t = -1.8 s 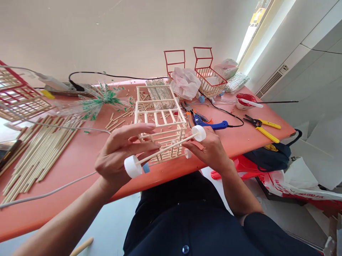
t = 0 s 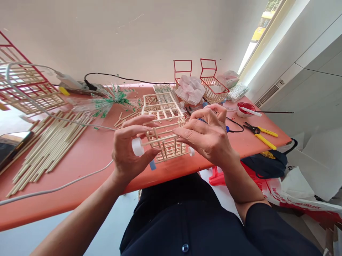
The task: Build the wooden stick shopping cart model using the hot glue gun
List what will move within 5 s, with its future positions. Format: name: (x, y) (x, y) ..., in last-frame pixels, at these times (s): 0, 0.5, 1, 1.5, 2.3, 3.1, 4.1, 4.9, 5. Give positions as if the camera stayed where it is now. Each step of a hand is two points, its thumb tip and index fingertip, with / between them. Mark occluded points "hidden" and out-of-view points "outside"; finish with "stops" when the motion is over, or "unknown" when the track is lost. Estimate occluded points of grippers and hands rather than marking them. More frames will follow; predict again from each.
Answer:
left hand: (165, 150)/(150, 131) (169, 146)/(147, 132) (165, 144)/(151, 136) (162, 142)/(151, 133) (154, 140)/(144, 135) (153, 137)/(139, 133) (160, 137)/(158, 135) (159, 138)/(158, 138) (160, 138)/(158, 138)
right hand: (178, 134)/(171, 136) (176, 136)/(172, 138) (175, 140)/(172, 139) (166, 136)/(165, 137) (168, 132)/(169, 139) stops

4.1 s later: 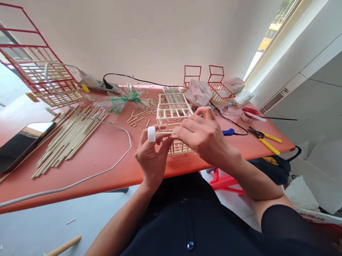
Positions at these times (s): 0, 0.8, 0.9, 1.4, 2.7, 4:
left hand: (171, 134)/(168, 133) (171, 134)/(169, 135) (171, 135)/(168, 135) (175, 137)/(154, 133) (177, 138)/(156, 131) (177, 151)/(155, 146)
right hand: (177, 129)/(178, 135) (178, 129)/(178, 136) (179, 129)/(179, 135) (180, 129)/(179, 137) (187, 136)/(186, 136) (194, 152)/(197, 134)

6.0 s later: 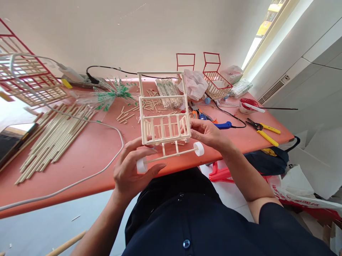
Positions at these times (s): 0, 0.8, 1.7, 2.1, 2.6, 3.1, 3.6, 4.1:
wooden stick shopping cart model with bottle-cap wheels: (165, 126) (160, 121) (163, 128) (162, 128) (161, 127) (162, 127) (167, 111) (169, 98)
left hand: (163, 160)/(155, 152) (139, 144)/(134, 137) (139, 142)/(140, 135) (137, 142)/(138, 135) (136, 141)/(137, 135) (131, 141)/(132, 135) (134, 142)/(139, 140) unknown
right hand: (184, 133)/(182, 135) (173, 128)/(177, 125) (176, 129)/(178, 129) (175, 128)/(175, 127) (173, 125)/(172, 127) (172, 123)/(174, 127) (179, 111)/(180, 115) (183, 96)/(182, 102)

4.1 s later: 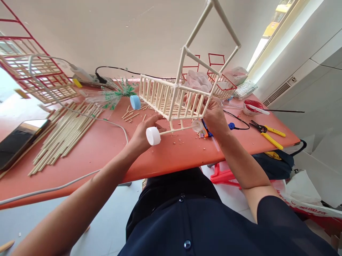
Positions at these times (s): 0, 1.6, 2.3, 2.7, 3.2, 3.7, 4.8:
wooden stick shopping cart model with bottle-cap wheels: (174, 98) (187, 90) (180, 102) (189, 92) (185, 99) (173, 118) (169, 123)
right hand: (188, 97)/(185, 103) (195, 97)/(192, 96) (191, 99)/(188, 97) (198, 93)/(195, 97) (196, 98)/(191, 101) (184, 115)/(181, 120) (182, 121)/(182, 125)

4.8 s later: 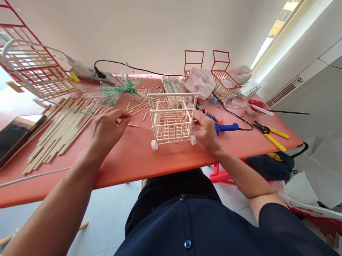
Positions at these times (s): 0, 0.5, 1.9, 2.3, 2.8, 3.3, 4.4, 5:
right hand: (185, 120)/(185, 124) (186, 123)/(185, 126) (200, 98)/(201, 101) (169, 109)/(172, 110) (166, 119)/(169, 121) (168, 116)/(170, 115) (168, 118)/(170, 115) (156, 85)/(154, 89)

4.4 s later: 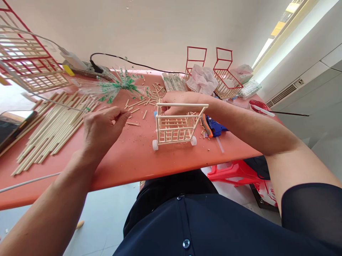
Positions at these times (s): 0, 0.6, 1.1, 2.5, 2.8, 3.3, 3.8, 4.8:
left hand: (127, 112)/(128, 115) (127, 112)/(127, 117) (125, 111)/(125, 115) (124, 110)/(123, 116) (122, 109)/(123, 113) (117, 107)/(118, 116) unknown
right hand: (170, 117)/(173, 115) (159, 83)/(158, 86) unknown

